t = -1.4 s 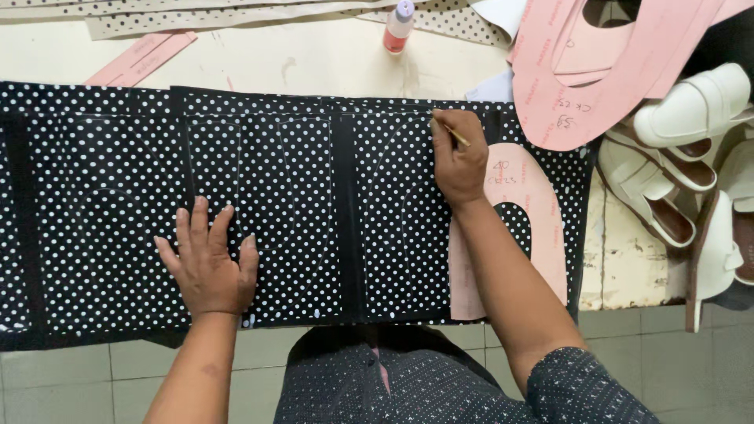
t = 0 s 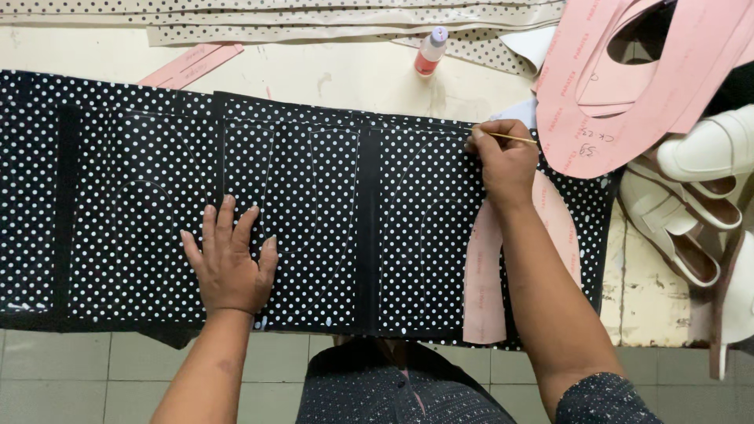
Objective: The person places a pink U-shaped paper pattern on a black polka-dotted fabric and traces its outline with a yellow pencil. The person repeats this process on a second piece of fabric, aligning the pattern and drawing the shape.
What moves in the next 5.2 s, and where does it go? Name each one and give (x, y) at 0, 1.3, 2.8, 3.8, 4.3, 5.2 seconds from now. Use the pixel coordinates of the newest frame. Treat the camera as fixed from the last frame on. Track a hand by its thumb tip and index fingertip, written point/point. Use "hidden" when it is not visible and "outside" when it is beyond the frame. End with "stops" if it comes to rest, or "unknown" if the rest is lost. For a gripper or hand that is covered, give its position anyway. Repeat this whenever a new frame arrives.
yellow pencil: (509, 137) (494, 147) (477, 239) (337, 290) (334, 291) (361, 243)
left hand: (272, 242)/(254, 209) (272, 244)/(253, 213) (275, 232)/(257, 202) (289, 222)/(268, 190) (289, 219)/(270, 188) (290, 226)/(272, 193)
right hand: (478, 132)/(484, 130) (466, 145)/(470, 144) (455, 236)/(456, 231) (319, 296)/(313, 295) (321, 298)/(313, 295) (342, 253)/(341, 254)

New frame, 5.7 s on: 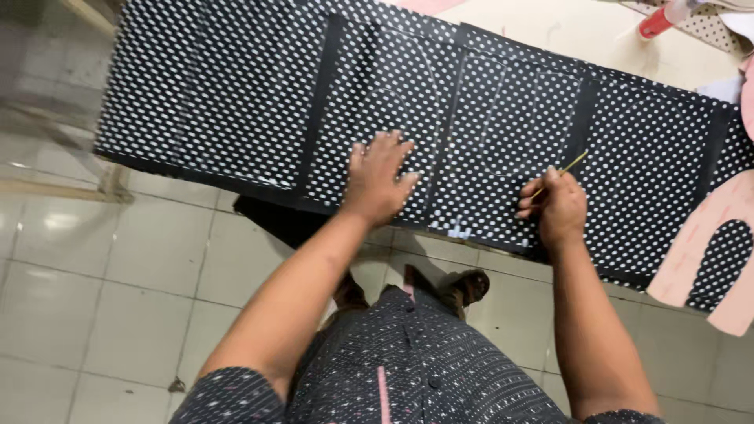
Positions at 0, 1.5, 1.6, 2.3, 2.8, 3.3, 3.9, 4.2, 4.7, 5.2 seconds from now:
yellow pencil: (563, 172) (434, 80) (434, 79) (462, 91) (401, 175) (379, 183) (324, 194) (314, 194) stops
long black polka-dot fabric sheet: (445, 135) (445, 135) (445, 135) (445, 135) (444, 135) (436, 123) (438, 133) (442, 137) stops
left hand: (415, 177)/(407, 144) (305, 173)/(297, 134) (305, 173)/(297, 134) (307, 171)/(299, 132) (293, 161)/(295, 127) (307, 139)/(315, 102) (305, 150)/(306, 108) (307, 154)/(309, 109) stops
right hand: (552, 166)/(539, 180) (410, 75)/(411, 73) (412, 75)/(412, 71) (443, 82)/(447, 79) (392, 167)/(411, 140) (373, 163)/(383, 139) (307, 192)/(304, 185) (301, 194)/(299, 185) stops

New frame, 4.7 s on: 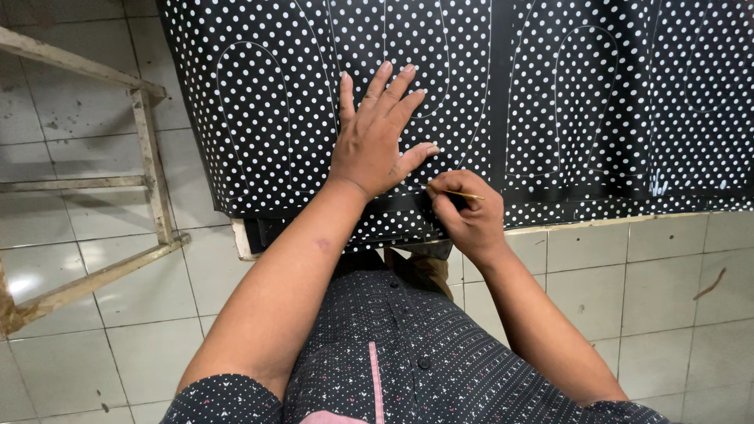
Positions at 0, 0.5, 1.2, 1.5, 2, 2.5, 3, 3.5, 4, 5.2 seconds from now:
yellow pencil: (457, 193) (459, 196) (543, 165) (606, 159) (371, 37) (347, 25) (348, 28) (382, 30) (585, 236) hidden
long black polka-dot fabric sheet: (639, 88) (639, 88) (623, 66) (634, 66) (625, 78) (625, 78) (625, 78) (625, 78) (625, 78) (601, 101)
left hand: (438, 151)/(419, 95) (438, 153)/(421, 97) (412, 140)/(400, 90) (400, 175)/(380, 116) (403, 181)/(371, 115) (394, 185)/(363, 118) (393, 185)/(363, 120) (393, 183)/(362, 118) (366, 170)/(350, 120) (273, 214)/(230, 218)
right hand: (439, 193)/(437, 186) (441, 196)/(437, 189) (515, 165)/(519, 161) (579, 150)/(582, 145) (345, 45)/(345, 37) (322, 33)/(322, 29) (322, 35)/(323, 31) (357, 29)/(352, 35) (588, 236)/(584, 214) outside

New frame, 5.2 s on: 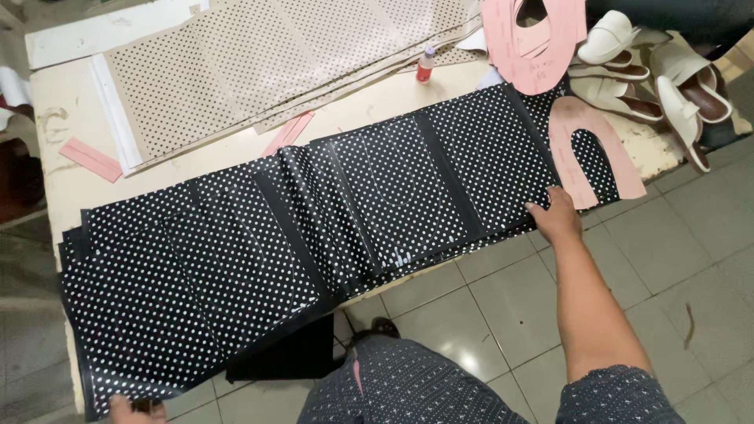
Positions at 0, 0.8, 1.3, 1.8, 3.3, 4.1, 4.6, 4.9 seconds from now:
pink U-shaped paper pattern: (577, 121) (577, 121) (577, 121) (577, 121) (537, 128) (484, 167) (472, 186) (472, 186)
long black polka-dot fabric sheet: (336, 218) (332, 218) (349, 167) outside (296, 67) stops
left hand: (156, 367)/(121, 382) (122, 386)/(97, 400) (39, 247)/(16, 253) (17, 87)/outside (394, 188)/(382, 170) (442, 186)/(449, 177) (368, 265)/(338, 244) (368, 261)/(338, 239)
right hand: (520, 196)/(548, 176) (522, 168)/(534, 153) outside outside (506, 184)/(535, 172) (533, 157)/(504, 168) (550, 167)/(577, 152) (558, 163)/(591, 150)

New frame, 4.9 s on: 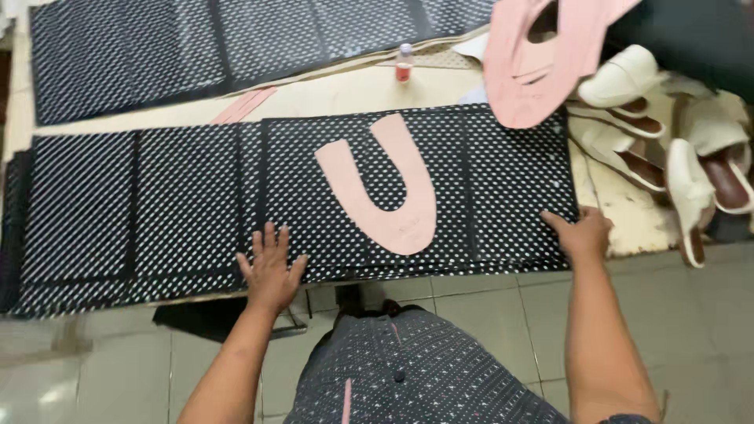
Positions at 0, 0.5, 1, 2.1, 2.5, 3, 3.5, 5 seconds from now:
yellow pencil: hidden hidden hidden hidden (349, 270) (494, 229) (473, 237) (519, 208)
pink U-shaped paper pattern: (395, 219) (395, 219) (346, 230) (299, 264) (264, 272) (275, 271) (281, 271) (273, 261)
short black polka-dot fabric piece: (424, 194) (442, 177) (407, 193) (375, 200) (372, 208) (372, 205) (370, 215) (485, 212)
left hand: (305, 257)/(283, 227) (319, 250)/(299, 220) (257, 252)/(238, 237) (232, 263)/(234, 255) (256, 267)/(218, 256) (269, 275)/(209, 250) (259, 258)/(218, 243) (235, 230)/(223, 227)
right hand: (538, 210)/(583, 205) (549, 195)/(587, 197) (399, 224)/(436, 206) (362, 259)/(372, 249) (334, 282)/(336, 261) (468, 224)/(494, 214) (451, 245)/(473, 229) (487, 212)/(518, 198)

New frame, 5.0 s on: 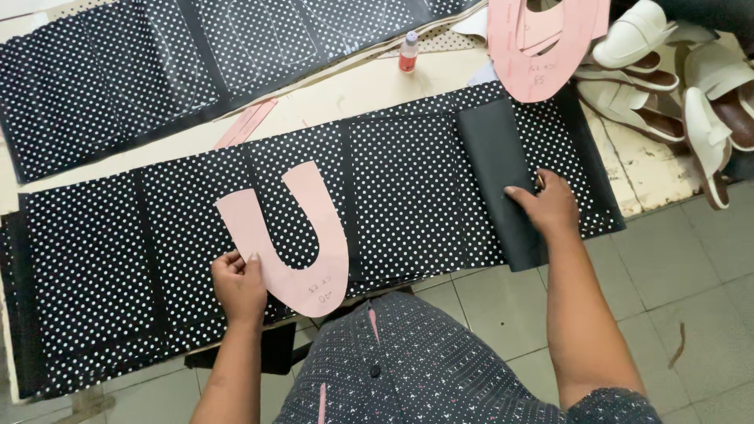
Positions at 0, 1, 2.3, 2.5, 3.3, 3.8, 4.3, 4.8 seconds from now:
yellow pencil: (540, 180) hidden hidden hidden hidden (196, 270) (199, 272) (156, 276)
pink U-shaped paper pattern: (305, 279) (305, 284) (362, 252) (361, 254) (176, 302) (157, 297) (152, 295) (140, 302)
left hand: (253, 254)/(239, 252) (253, 261)/(236, 257) (117, 329)/(73, 323) (98, 332)/(59, 330) (95, 340)/(89, 326) (115, 342)/(86, 317) (126, 329)/(106, 301) (122, 328)/(107, 301)

